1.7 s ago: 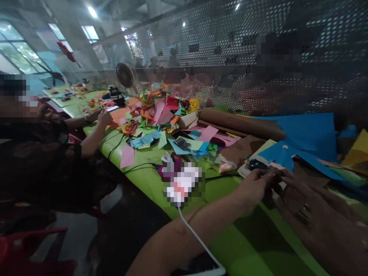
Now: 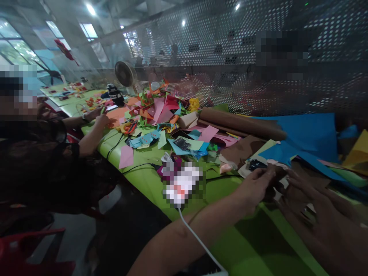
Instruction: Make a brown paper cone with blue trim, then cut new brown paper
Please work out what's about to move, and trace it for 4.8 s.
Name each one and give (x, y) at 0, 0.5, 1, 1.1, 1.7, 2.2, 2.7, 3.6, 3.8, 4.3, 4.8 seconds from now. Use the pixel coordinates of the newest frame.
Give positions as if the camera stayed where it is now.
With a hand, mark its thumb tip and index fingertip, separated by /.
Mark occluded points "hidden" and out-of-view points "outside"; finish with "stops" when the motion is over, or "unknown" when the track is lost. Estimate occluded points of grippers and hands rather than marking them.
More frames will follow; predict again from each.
left hand: (277, 168)/(280, 176) (278, 167)/(281, 177) (276, 166)/(278, 178) (277, 168)/(278, 179) (284, 171)/(280, 175) (281, 171)/(279, 180) (278, 168)/(276, 176) (277, 170)/(277, 171) (275, 169)/(277, 175) (279, 170)/(278, 180) (281, 169)/(279, 181)
right hand: (282, 201)/(286, 179) (281, 201)/(283, 179) (281, 201)/(283, 180) (281, 202)/(283, 181) (287, 201)/(289, 179) (289, 203)/(291, 180) (286, 202)/(282, 180) (285, 206)/(280, 181) (285, 206)/(282, 181) (289, 204)/(290, 179) (291, 204)/(293, 180)

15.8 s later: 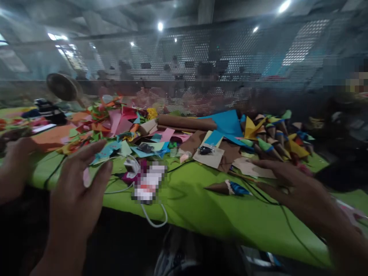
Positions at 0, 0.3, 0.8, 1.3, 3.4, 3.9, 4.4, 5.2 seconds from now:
brown paper cone with blue swirl top: (229, 188) (229, 188) (229, 167) (218, 144) (215, 146) (216, 147) (222, 152) (225, 152)
left hand: (110, 163)/(103, 141) (220, 201)/(217, 174) (225, 175)/(223, 172) (218, 153)/(217, 153) unknown
right hand: (261, 180)/(260, 165) (237, 195)/(230, 178) (241, 170)/(229, 160) (227, 150)/(224, 142) (219, 164)/(216, 157) (223, 162)/(220, 155) (239, 154)/(237, 145) (243, 152)/(240, 143)

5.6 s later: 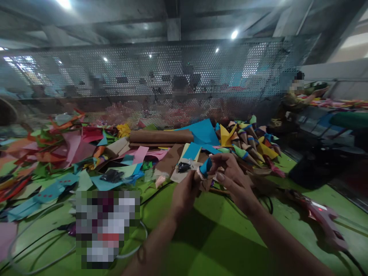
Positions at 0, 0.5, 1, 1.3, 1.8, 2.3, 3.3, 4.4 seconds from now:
brown paper cone with blue swirl top: (202, 171) (203, 172) (198, 168) (197, 166) (203, 171) (208, 163) (198, 167) (206, 164)
left hand: (200, 181)/(199, 180) (203, 184)/(201, 180) (204, 179)/(201, 173) (203, 177)/(203, 172) (207, 183)/(203, 174) (176, 203)/(176, 190) (58, 268)/(63, 246) (209, 171)/(197, 158)
right hand: (217, 173)/(213, 159) (218, 173)/(213, 158) (224, 166)/(220, 155) (209, 168)/(208, 162) (198, 181)/(198, 173) (202, 171)/(200, 166) (198, 177)/(199, 169) (203, 173)/(201, 168)

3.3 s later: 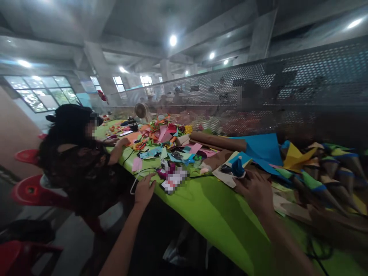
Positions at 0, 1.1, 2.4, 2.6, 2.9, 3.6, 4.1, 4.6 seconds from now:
brown paper cone with blue swirl top: (239, 171) (246, 169) (241, 171) (240, 171) (241, 171) (240, 172) (242, 171) (238, 165)
left hand: (154, 181)/(156, 175) (246, 174)/(240, 163) (237, 171)/(242, 172) (237, 171)/(241, 172) (236, 171)/(241, 171) (237, 172)/(241, 172) (241, 178)/(246, 178) (237, 174)/(236, 172)
right hand: (236, 177)/(240, 174) (240, 174)/(241, 172) (233, 178)/(235, 175) (232, 178)/(235, 175) (234, 179)/(235, 176) (233, 180)/(235, 176) (234, 181)/(240, 176) (244, 179)/(248, 175)

